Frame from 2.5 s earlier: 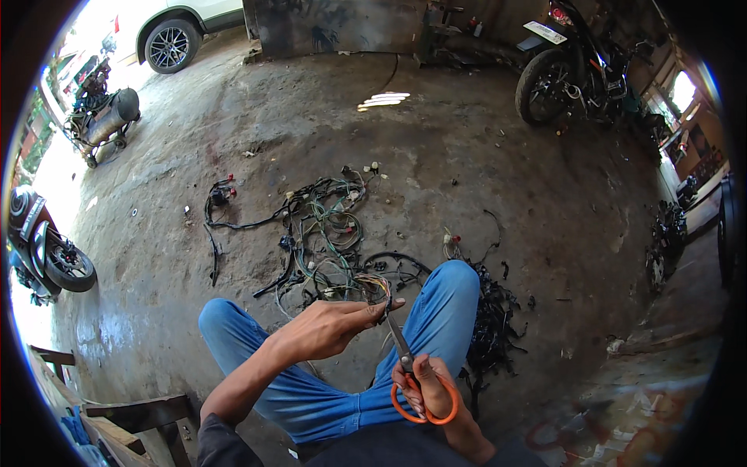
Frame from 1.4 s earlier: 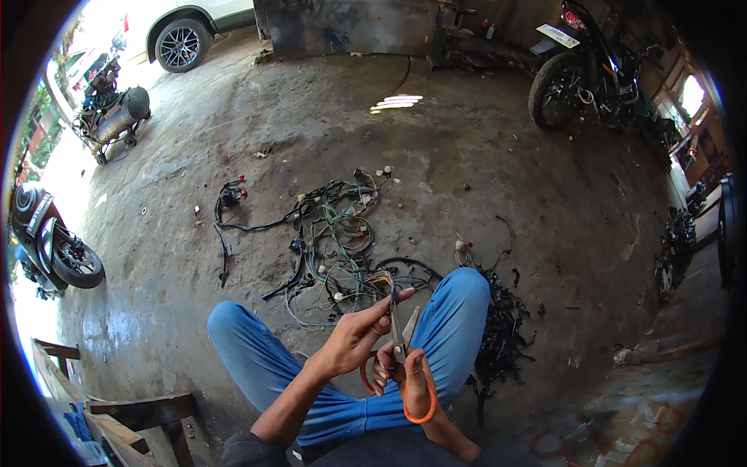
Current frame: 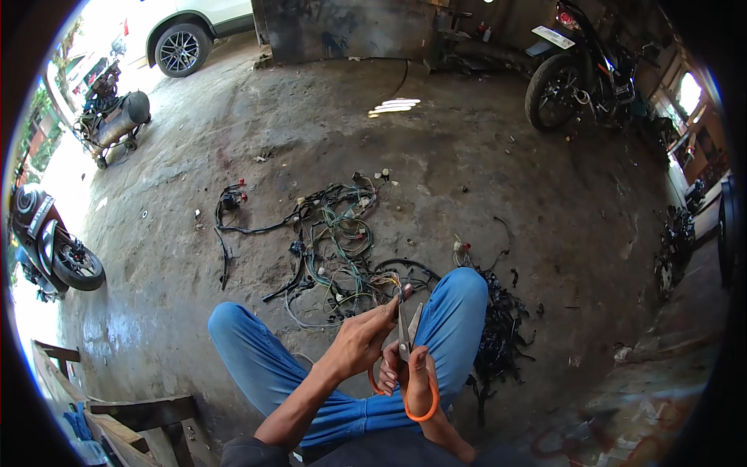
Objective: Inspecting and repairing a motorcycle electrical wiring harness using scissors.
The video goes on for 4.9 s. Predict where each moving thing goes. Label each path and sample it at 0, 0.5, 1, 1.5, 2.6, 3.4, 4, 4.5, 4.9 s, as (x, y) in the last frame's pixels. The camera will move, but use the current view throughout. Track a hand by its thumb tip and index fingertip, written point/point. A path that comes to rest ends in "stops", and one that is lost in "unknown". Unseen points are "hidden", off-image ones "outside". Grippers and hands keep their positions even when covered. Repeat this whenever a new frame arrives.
orange-handled scissors: (405, 354) (405, 355) (436, 344) (405, 358) (404, 363) (399, 360) (431, 329) (536, 325) (410, 263)
left hand: (383, 328)/(399, 295) (382, 329)/(392, 297) (363, 318)/(376, 300) (373, 303)/(395, 312) (379, 324)/(398, 292) (386, 331)/(388, 330) (383, 342)/(390, 335) (358, 305)/(381, 285) (343, 296)/(359, 274)
right hand: (430, 349)/(391, 367) (427, 337)/(391, 367) (454, 342)/(413, 347) (409, 356)/(384, 365) (417, 362)/(389, 384) (408, 364)/(389, 380) (451, 321)/(417, 344) (534, 301)/(533, 303) (405, 247)/(405, 248)

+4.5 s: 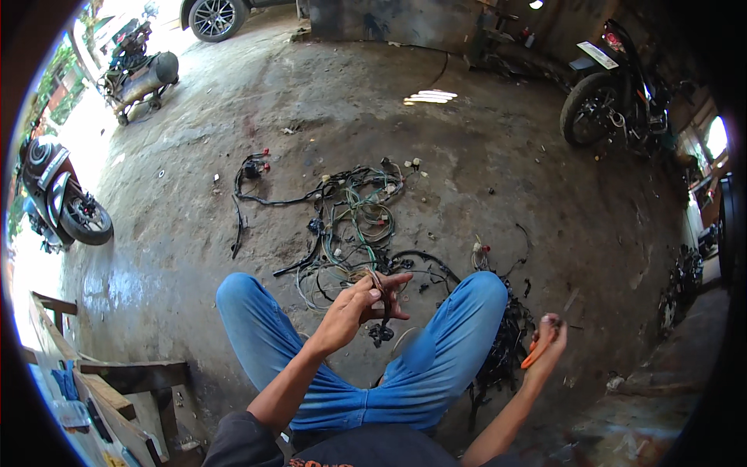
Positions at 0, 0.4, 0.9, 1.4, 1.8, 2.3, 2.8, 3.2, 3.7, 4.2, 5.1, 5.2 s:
orange-handled scissors: (546, 339) (437, 256) (388, 303) (382, 315) stops
left hand: (378, 294)/(403, 276) (363, 283)/(381, 263) (340, 264)/(349, 247) (365, 274)/(377, 250) (307, 260)/(319, 226) (324, 233)/(332, 205) (324, 221)/(345, 210) (352, 258)/(353, 237) (357, 266)/(354, 245) (333, 256)/(325, 236) (296, 233)/(294, 216) (296, 222)/(293, 206)
right hand: (546, 314)/(545, 316) (429, 241)/(428, 242) (395, 296)/(409, 297) (378, 279)/(370, 272) (455, 264)/(445, 260) (541, 288)/(552, 271) (369, 286)/(372, 272) (378, 298)/(381, 279) (398, 292)/(375, 298) (369, 309)/(352, 321) (343, 338)/(339, 340) (352, 343)/(346, 346)

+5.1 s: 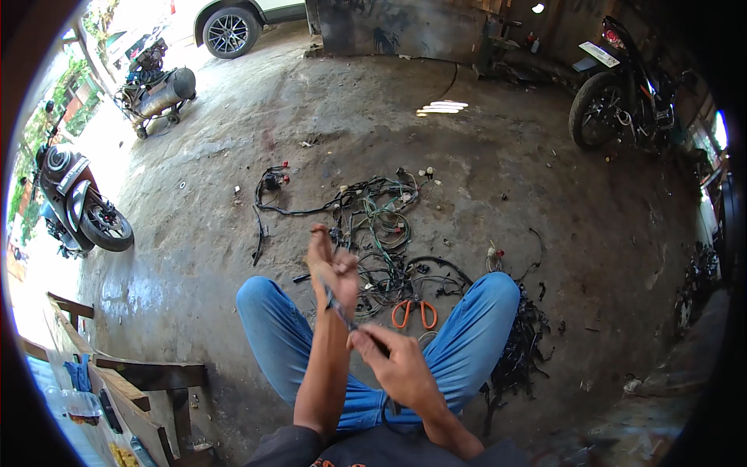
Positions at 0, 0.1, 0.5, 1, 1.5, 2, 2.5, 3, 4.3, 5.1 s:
left hand: (317, 236)/(316, 220) (317, 226)/(314, 211) (377, 266)/(385, 258) (370, 272)/(378, 260) (378, 264)/(384, 260) (379, 277)/(389, 268) (377, 268)/(395, 260) (414, 271)/(414, 261) (374, 285)/(374, 293) (323, 276)/(323, 274)
right hand: (360, 331)/(357, 336) (369, 338)/(364, 342) (393, 305)/(393, 288) (404, 289)/(408, 269) (391, 289)/(405, 268) (402, 277)/(395, 276) (393, 281)/(381, 295) (373, 298)/(377, 287) (392, 305)/(390, 292) (422, 268)/(404, 252)

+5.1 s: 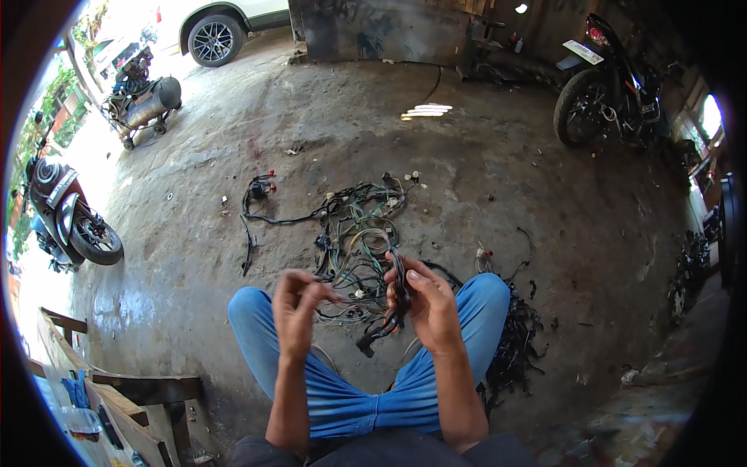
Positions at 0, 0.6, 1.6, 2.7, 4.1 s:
orange-handled scissors: (389, 316) (389, 316) (389, 316) (404, 313) (382, 346)
tangled motorcycle wiring harness: (360, 242) (357, 240) (352, 243) (341, 239) (346, 239)
left hand: (313, 284)/(313, 282) (255, 237)/(247, 224) (288, 240)/(285, 224) (325, 259)/(330, 230) (317, 261)/(339, 241)
right hand: (411, 273)/(393, 258) (392, 284)/(397, 235) (361, 281)/(379, 237) (414, 312)/(434, 303) (391, 322)/(378, 333)

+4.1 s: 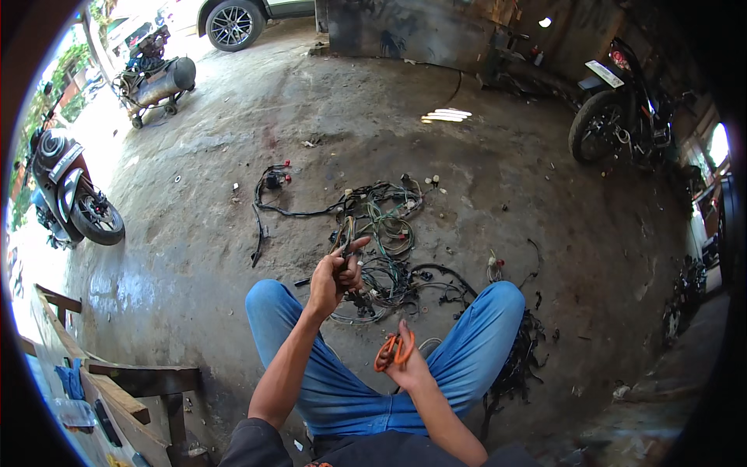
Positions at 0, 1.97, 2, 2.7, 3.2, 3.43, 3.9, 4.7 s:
orange-handled scissors: (396, 348) (423, 341) (424, 341) (420, 342) (424, 341) (424, 344) (423, 342) (433, 333)
tangled motorcycle wiring harness: (372, 239) (392, 235) (392, 235) (395, 235) (398, 236) (401, 235) (399, 236) (391, 234)
left hand: (342, 260)/(364, 240) (415, 295)/(425, 269) (417, 296)/(425, 269) (410, 283)/(417, 285) (410, 275)/(420, 277) (407, 277)/(420, 276) (408, 279)/(420, 285) (403, 278)/(414, 273)
right hand: (407, 324)/(391, 335) (432, 343)/(410, 343) (432, 342)/(409, 341) (410, 355)/(410, 343) (442, 352)/(409, 351) (441, 360)/(408, 353) (426, 353)/(410, 348) (462, 324)/(414, 341)

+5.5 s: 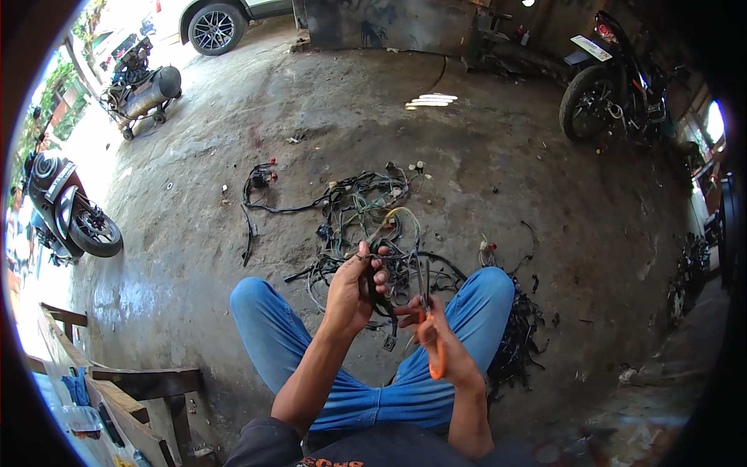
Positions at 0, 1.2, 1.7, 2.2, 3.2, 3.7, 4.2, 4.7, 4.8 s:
orange-handled scissors: (428, 318) (415, 313) (421, 319) (450, 316) (449, 310) (440, 308) (418, 330) (396, 341) (396, 341)
left hand: (364, 248)/(383, 251) (312, 229)/(328, 211) (310, 234)/(342, 220) (345, 244)/(358, 227) (354, 275)/(342, 274) (365, 294)/(357, 290) (375, 281)/(377, 259) (379, 291)/(372, 249) (380, 293)/(371, 248)
right hand: (421, 318)/(410, 304) (376, 308)/(400, 299) (385, 319)/(407, 310) (421, 317)/(439, 307) (412, 304)/(438, 298) (405, 303)/(428, 298) (405, 325)/(397, 330) (402, 330)/(379, 354) (402, 330)/(379, 356)

